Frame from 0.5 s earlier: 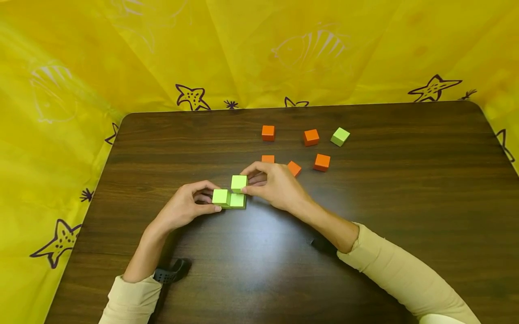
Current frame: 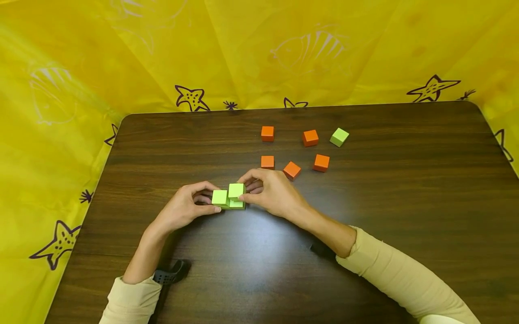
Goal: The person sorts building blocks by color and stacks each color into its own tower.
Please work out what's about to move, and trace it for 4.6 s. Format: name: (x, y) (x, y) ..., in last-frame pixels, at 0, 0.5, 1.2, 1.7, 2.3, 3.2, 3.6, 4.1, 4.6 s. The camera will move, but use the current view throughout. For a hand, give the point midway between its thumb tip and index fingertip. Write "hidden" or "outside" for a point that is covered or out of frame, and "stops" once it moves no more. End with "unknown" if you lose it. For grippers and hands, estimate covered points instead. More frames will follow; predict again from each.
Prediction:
right hand: (235, 194) (232, 200) (232, 202) (232, 201) (230, 194) (258, 152) (277, 139) (292, 133) (315, 130)

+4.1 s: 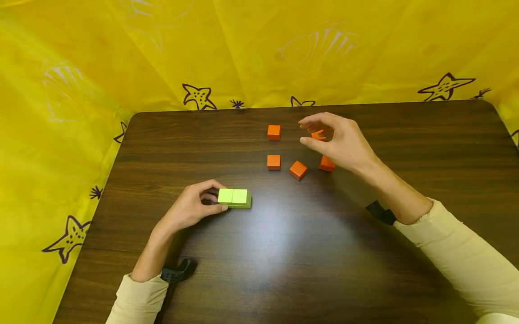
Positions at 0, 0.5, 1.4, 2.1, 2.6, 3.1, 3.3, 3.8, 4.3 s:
right hand: (299, 131) (323, 129) (343, 127) (346, 131) (346, 133) (345, 134) (345, 135) (346, 135) (349, 130)

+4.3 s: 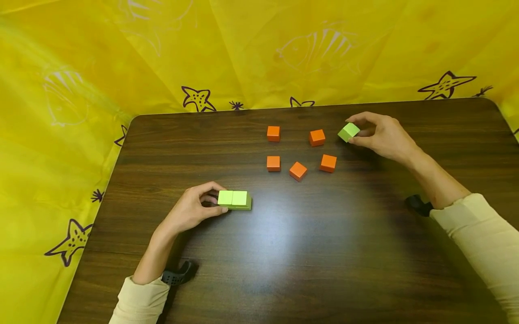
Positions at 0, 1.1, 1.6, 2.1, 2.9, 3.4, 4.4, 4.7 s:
light green block: (349, 132) (333, 132) (313, 136) (296, 144) (267, 162) (249, 174) (233, 188) (231, 192)
right hand: (348, 131) (328, 128) (307, 135) (289, 145) (261, 163) (242, 177) (226, 191) (223, 196)

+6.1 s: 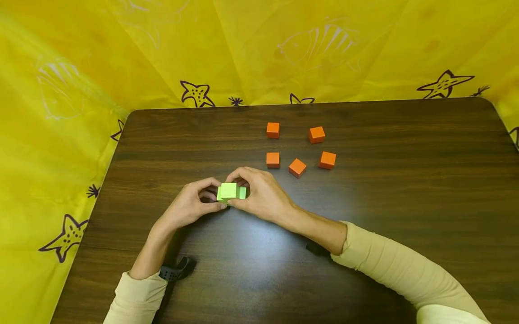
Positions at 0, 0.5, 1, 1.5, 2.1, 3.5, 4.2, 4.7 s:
left hand: (221, 200) (221, 200) (223, 200) (220, 197) (217, 171) (254, 164) (291, 169) (303, 173)
right hand: (225, 195) (227, 193) (239, 183) (253, 175) (267, 167) (303, 158) (310, 161) (311, 162)

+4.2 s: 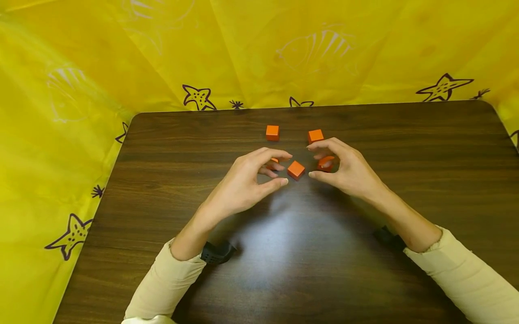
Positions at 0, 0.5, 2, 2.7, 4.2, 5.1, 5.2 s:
orange block: (296, 170) (296, 170) (296, 170) (297, 172) (298, 193) (290, 201) (290, 201)
left hand: (287, 170) (299, 175) (295, 175) (294, 173) (292, 193) (286, 200) (286, 201)
right hand: (308, 163) (308, 164) (300, 172) (300, 173) (301, 195) (293, 203) (293, 203)

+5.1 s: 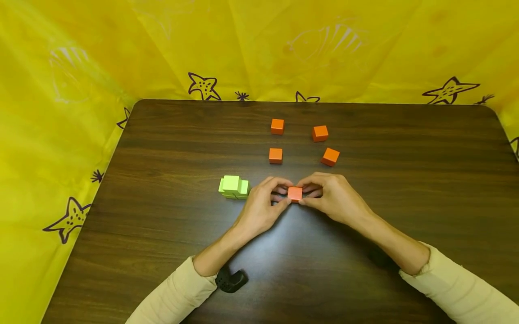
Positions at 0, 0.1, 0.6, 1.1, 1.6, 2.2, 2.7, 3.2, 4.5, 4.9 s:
right hand: (296, 197) (296, 197) (294, 195) (295, 195) (294, 195) (301, 186) (312, 170) (327, 156) stops

